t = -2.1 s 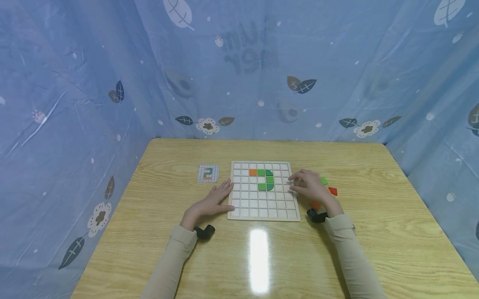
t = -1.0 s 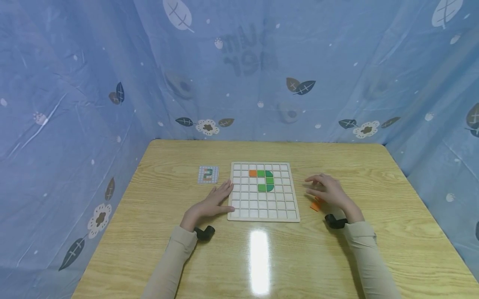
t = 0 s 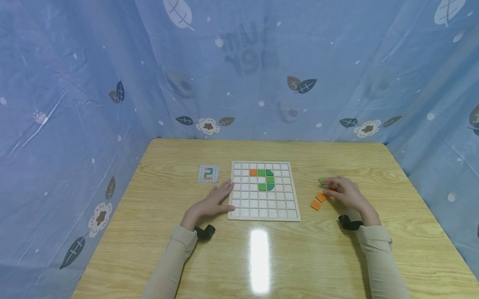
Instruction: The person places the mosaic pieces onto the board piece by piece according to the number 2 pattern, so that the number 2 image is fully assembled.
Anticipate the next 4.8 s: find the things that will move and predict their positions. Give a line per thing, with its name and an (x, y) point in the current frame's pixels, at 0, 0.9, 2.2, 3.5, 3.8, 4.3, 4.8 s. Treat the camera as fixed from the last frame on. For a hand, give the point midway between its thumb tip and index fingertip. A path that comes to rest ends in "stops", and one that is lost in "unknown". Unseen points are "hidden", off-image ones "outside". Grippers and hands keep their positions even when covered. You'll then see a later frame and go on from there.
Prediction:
right hand: (326, 189) (337, 191) (342, 187) (340, 187) (338, 184) stops

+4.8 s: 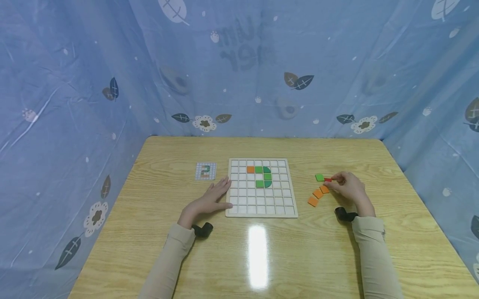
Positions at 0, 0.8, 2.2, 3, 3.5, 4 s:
red quarter-circle mosaic piece: (328, 179) (328, 178) (328, 176) (316, 172) (308, 170) (295, 169)
right hand: (332, 182) (334, 180) (331, 178) (318, 174) (310, 173) (296, 170)

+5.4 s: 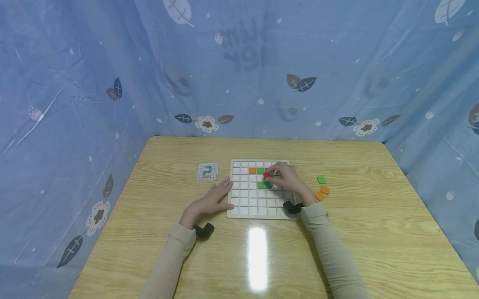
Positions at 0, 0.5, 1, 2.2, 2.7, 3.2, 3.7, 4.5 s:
red quarter-circle mosaic piece: (266, 174) (260, 179) (256, 181) (254, 186) stops
right hand: (267, 177) (260, 182) (256, 184) (256, 187) (258, 184) (257, 183) (256, 182) (266, 181)

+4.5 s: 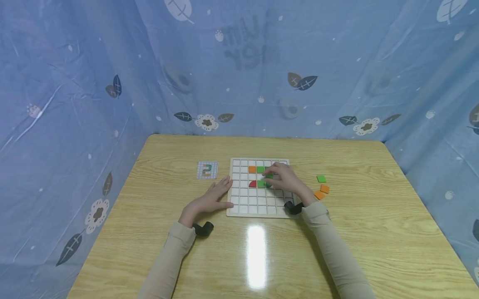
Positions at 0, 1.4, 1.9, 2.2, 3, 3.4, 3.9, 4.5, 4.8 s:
right hand: (265, 179) (295, 175) (309, 176) (316, 176) (326, 178) stops

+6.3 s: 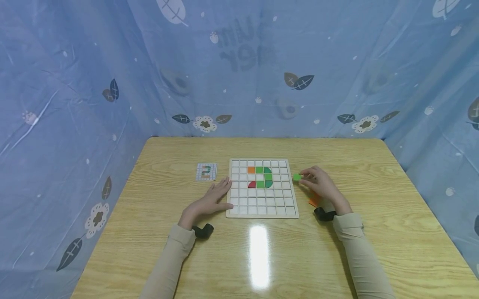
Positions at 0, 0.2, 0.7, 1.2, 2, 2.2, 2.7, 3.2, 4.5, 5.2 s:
light green square mosaic piece: (297, 177) (294, 178) (287, 179) (277, 179) (262, 181) (260, 183) (253, 190) stops
right hand: (302, 179) (299, 180) (292, 181) (281, 181) (266, 183) (263, 185) (257, 191) stops

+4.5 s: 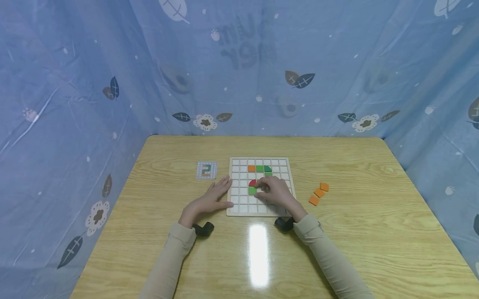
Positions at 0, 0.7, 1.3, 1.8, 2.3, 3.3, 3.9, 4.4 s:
right hand: (256, 192) (259, 191) (275, 186) (288, 184) (300, 182) (322, 183) (329, 186) (330, 188)

